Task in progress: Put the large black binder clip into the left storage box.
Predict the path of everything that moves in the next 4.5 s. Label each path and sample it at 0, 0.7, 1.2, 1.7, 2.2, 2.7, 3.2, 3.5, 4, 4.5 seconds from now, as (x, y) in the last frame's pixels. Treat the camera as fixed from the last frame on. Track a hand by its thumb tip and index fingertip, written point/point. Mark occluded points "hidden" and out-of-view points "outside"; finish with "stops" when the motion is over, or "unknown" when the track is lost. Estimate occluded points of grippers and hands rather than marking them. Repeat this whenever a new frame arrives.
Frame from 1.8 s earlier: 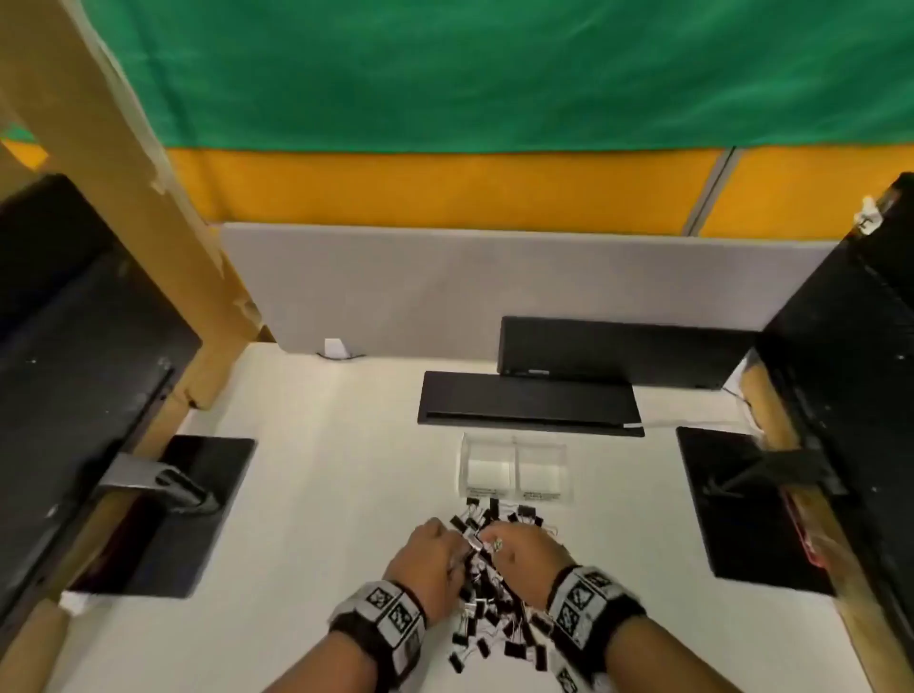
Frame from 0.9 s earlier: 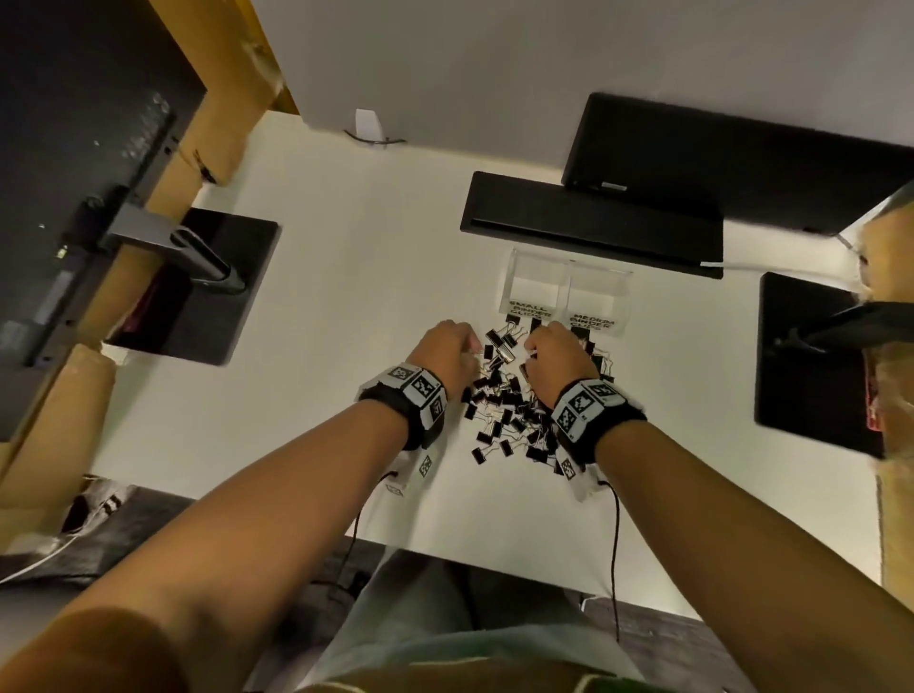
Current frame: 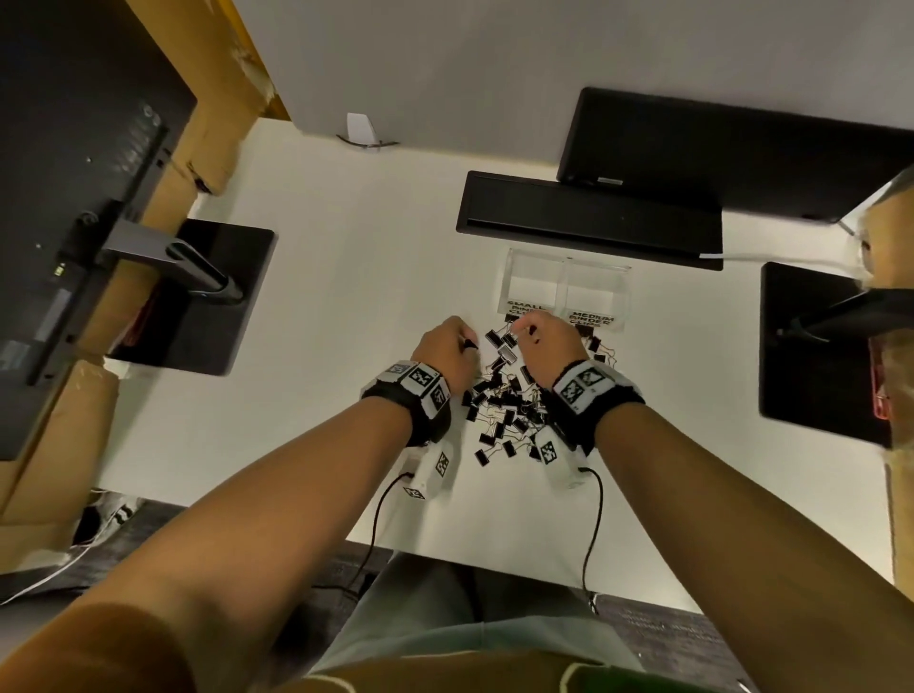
small black binder clip: (468, 344) (527, 280) (537, 285) (537, 285) (537, 285) hidden hidden hidden hidden hidden
small black binder clip: hidden hidden hidden hidden (527, 329) (539, 282) stops
left hand: (467, 346)/(475, 339) (521, 275)/(532, 265) (503, 334)/(509, 324) (493, 341)/(514, 316) (485, 354)/(494, 326) (514, 312)/(517, 309) (513, 300)/(523, 281) (479, 398)/(487, 390) (476, 380)/(486, 358) (505, 376)/(511, 350)
right hand: (525, 328)/(512, 327) (527, 350)/(532, 351) (521, 351)/(526, 350) (526, 353)/(526, 346) (517, 333)/(527, 325) (537, 281)/(531, 265) (520, 393)/(509, 392) (533, 388)/(525, 384) (518, 370)/(513, 365) (535, 348)/(526, 339)

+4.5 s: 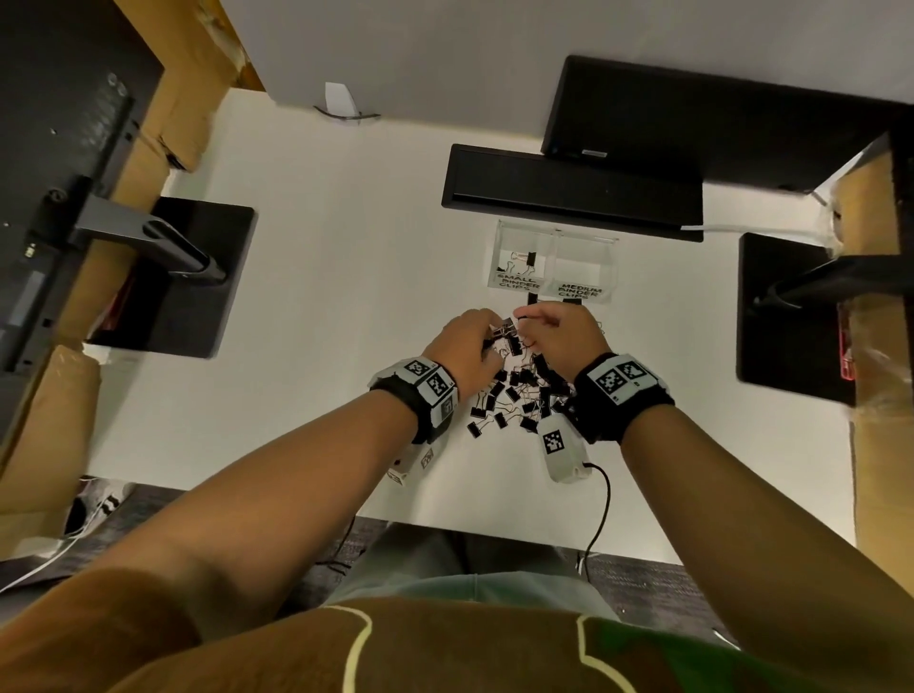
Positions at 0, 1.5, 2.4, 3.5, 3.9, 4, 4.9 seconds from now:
small black binder clip: hidden hidden (497, 330) (532, 254) hidden hidden hidden
left hand: (495, 349)/(500, 324) (465, 329)/(477, 328) (439, 325)/(461, 317) (460, 362)/(469, 342) (483, 316)/(478, 309) (496, 281)/(493, 277) (485, 336)/(480, 319)
right hand: (524, 321)/(515, 313) (523, 360)/(512, 359) (512, 323)/(494, 323) (532, 252)/(520, 246) (508, 349)/(507, 345) (504, 366)/(503, 353) (509, 357)/(499, 343)

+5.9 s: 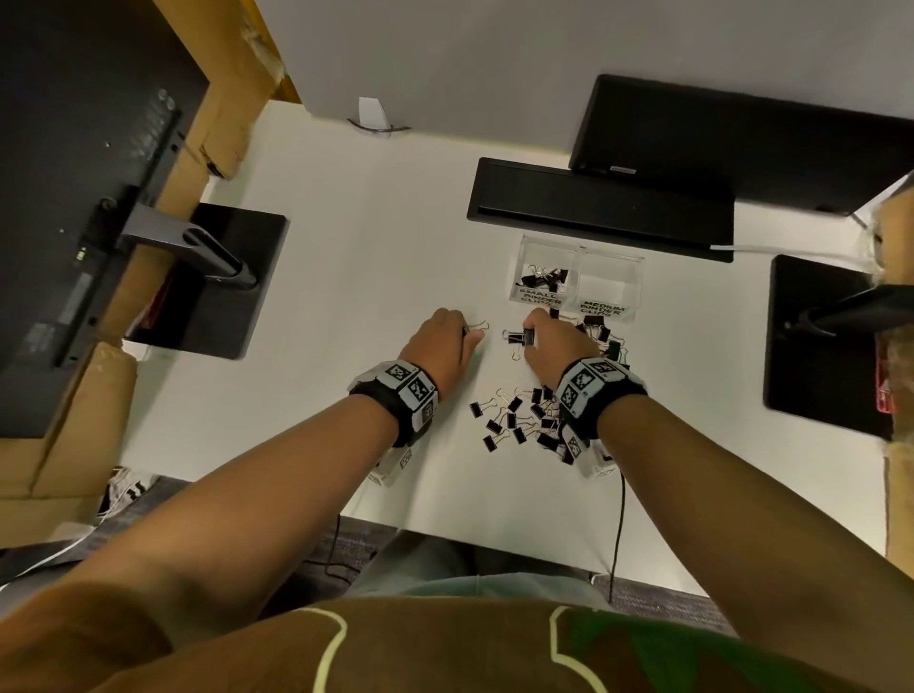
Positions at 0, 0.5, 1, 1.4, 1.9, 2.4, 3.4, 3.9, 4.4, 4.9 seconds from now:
small black binder clip: (477, 409) (479, 410) (481, 391) (492, 372) (558, 263) hidden hidden hidden hidden hidden
black binder clip with silver handles: (527, 337) (511, 337) (522, 315) (526, 321) stops
small black binder clip: (490, 443) (490, 443) (490, 443) (490, 443) (490, 443) (490, 443) (490, 443) (491, 438) (506, 333) (557, 269)
small black binder clip: hidden hidden hidden hidden hidden hidden (517, 400) (514, 402) (539, 389) (629, 311)
left hand: (476, 326)/(459, 336) (478, 390)/(467, 386) (479, 394)/(475, 380) (481, 369)/(488, 367) (554, 261)/(561, 255) (523, 375)/(521, 372) (490, 408)/(490, 399) (499, 446)/(485, 423) (508, 338)/(502, 333) (545, 265)/(557, 261)
right hand: (533, 341)/(528, 324) (507, 341)/(513, 324) (519, 311)/(520, 308) (549, 265)/(557, 249) (565, 380)/(555, 378) (546, 396)/(537, 388) (561, 373)/(541, 376) (509, 402)/(524, 394) (524, 398)/(525, 394) (611, 305)/(598, 310)

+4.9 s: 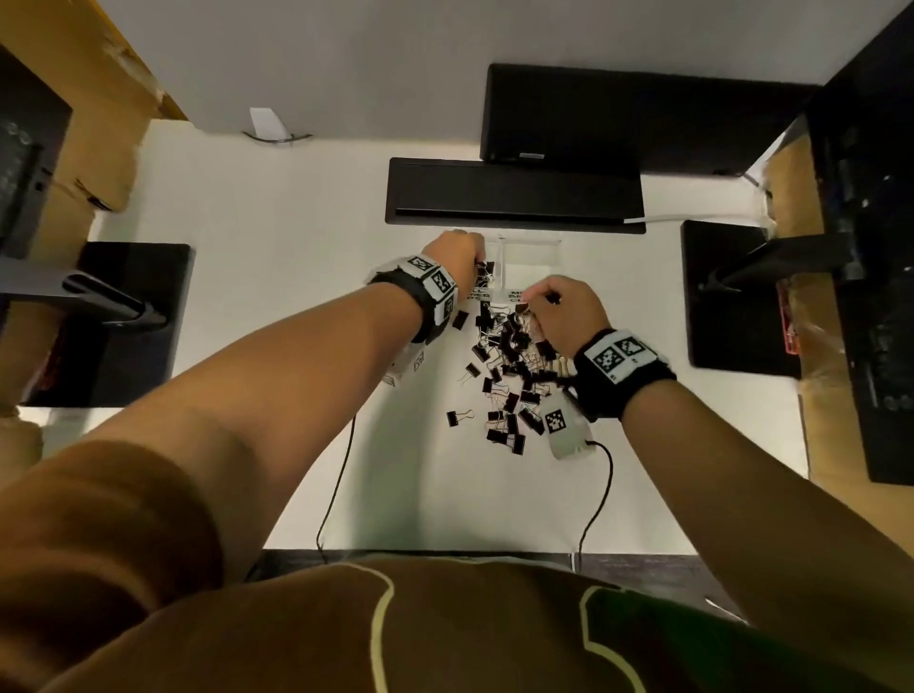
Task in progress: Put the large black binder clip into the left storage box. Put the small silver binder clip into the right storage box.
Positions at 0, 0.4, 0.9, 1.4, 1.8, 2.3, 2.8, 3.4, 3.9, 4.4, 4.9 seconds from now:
small black binder clip: (550, 297) (483, 247) hidden hidden hidden hidden hidden hidden hidden hidden hidden
small black binder clip: (454, 419) (454, 419) (458, 412) (474, 370) (469, 371) (455, 308) (464, 254) hidden hidden hidden hidden
small black binder clip: hidden hidden hidden hidden hidden hidden hidden hidden hidden (548, 355) (524, 356)
left hand: (466, 262)/(479, 256) (461, 357)/(462, 352) (452, 414)/(455, 402) (473, 377)/(470, 361) (460, 372)/(460, 363) (460, 308)/(461, 306) (464, 258)/(468, 248) (460, 344)/(476, 332) (446, 340)/(451, 335) (464, 345)/(479, 322) (473, 360)/(474, 349)
right hand: (534, 293)/(522, 300) (482, 250)/(466, 240) (494, 370)/(485, 371) (489, 381)/(487, 378) (521, 303)/(507, 306) (507, 276)/(495, 294) (495, 328)/(486, 323) (500, 359)/(503, 351) (519, 325)/(516, 330) (534, 361)/(532, 357) (517, 361)/(516, 350)

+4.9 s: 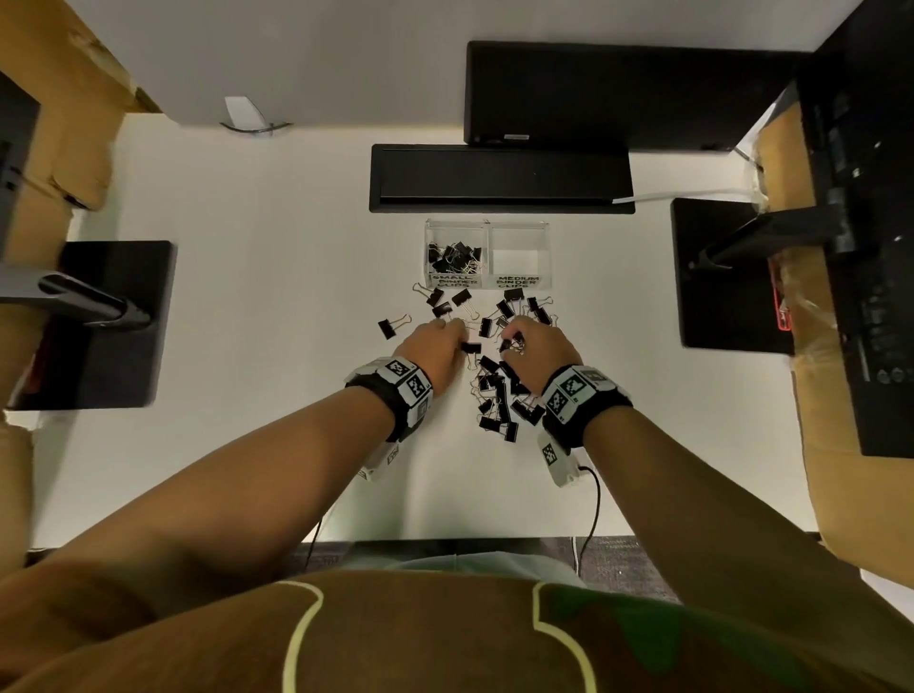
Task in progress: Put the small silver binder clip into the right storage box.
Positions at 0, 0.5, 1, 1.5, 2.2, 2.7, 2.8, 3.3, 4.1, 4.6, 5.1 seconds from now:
small black binder clip: (514, 342) (484, 257) hidden hidden hidden hidden hidden hidden hidden hidden hidden
black binder clip with silver handles: hidden hidden hidden hidden (474, 370) (477, 345) (474, 337) hidden hidden hidden hidden
left hand: (462, 348)/(464, 336) (440, 341)/(439, 336) (444, 243)/(450, 237) (463, 309)/(467, 300) (468, 390)/(462, 370) (454, 374)/(460, 368) (462, 380)/(462, 368) (460, 377)/(463, 362) (470, 386)/(466, 368) (465, 376)/(457, 365) (455, 362)/(457, 360)
right hand: (507, 347)/(506, 336) (480, 256)/(485, 256) (502, 266)/(491, 269) (491, 365)/(480, 356) (486, 365)/(478, 364) (475, 353)/(470, 336) (481, 337)/(475, 320) (505, 404)/(493, 394) (501, 433)/(498, 414) (563, 409)/(549, 408) (572, 389)/(569, 379)

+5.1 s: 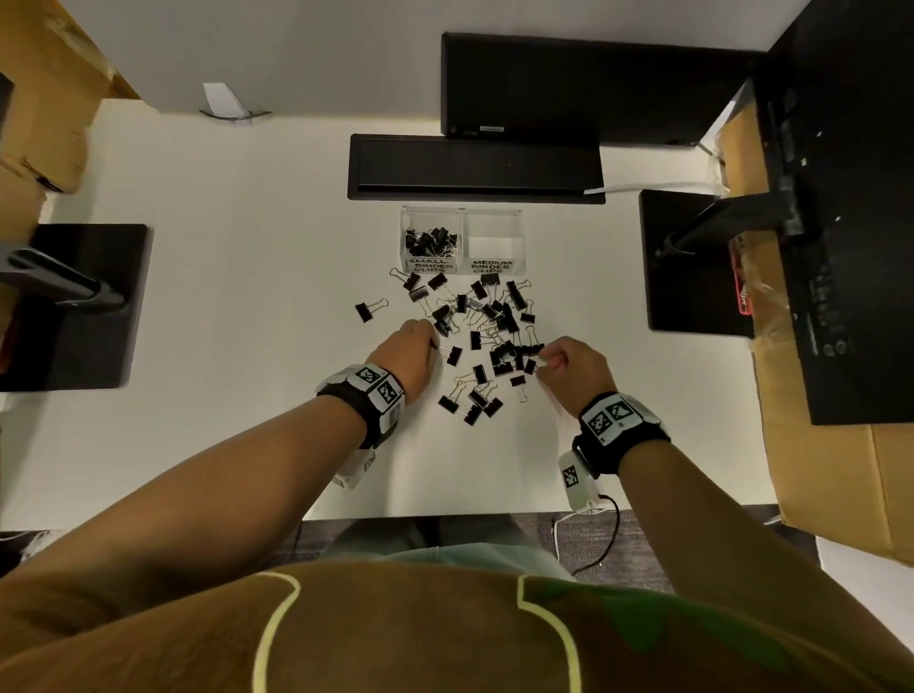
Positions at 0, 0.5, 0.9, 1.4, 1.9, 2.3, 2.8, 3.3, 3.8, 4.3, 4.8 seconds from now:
small black binder clip: (518, 381) (498, 378) (478, 260) hidden hidden hidden hidden hidden hidden hidden hidden
left hand: (430, 343)/(432, 342) (427, 242)/(443, 229) (419, 226)/(435, 210) (443, 322)/(453, 319) (454, 376)/(458, 359) (483, 371)/(483, 366) (474, 373)/(479, 356) (472, 367)/(481, 351) (432, 256)/(446, 251) (415, 242)/(421, 219) (434, 333)/(442, 323)
right hand: (544, 370)/(541, 360) (502, 384)/(501, 379) (483, 266)/(480, 254) (480, 237)/(464, 228) (497, 412)/(491, 394) (504, 402)/(502, 386) (530, 372)/(518, 364) (519, 325)/(522, 315) (505, 337)/(507, 326) (490, 264)/(483, 267) (432, 224)/(419, 213)

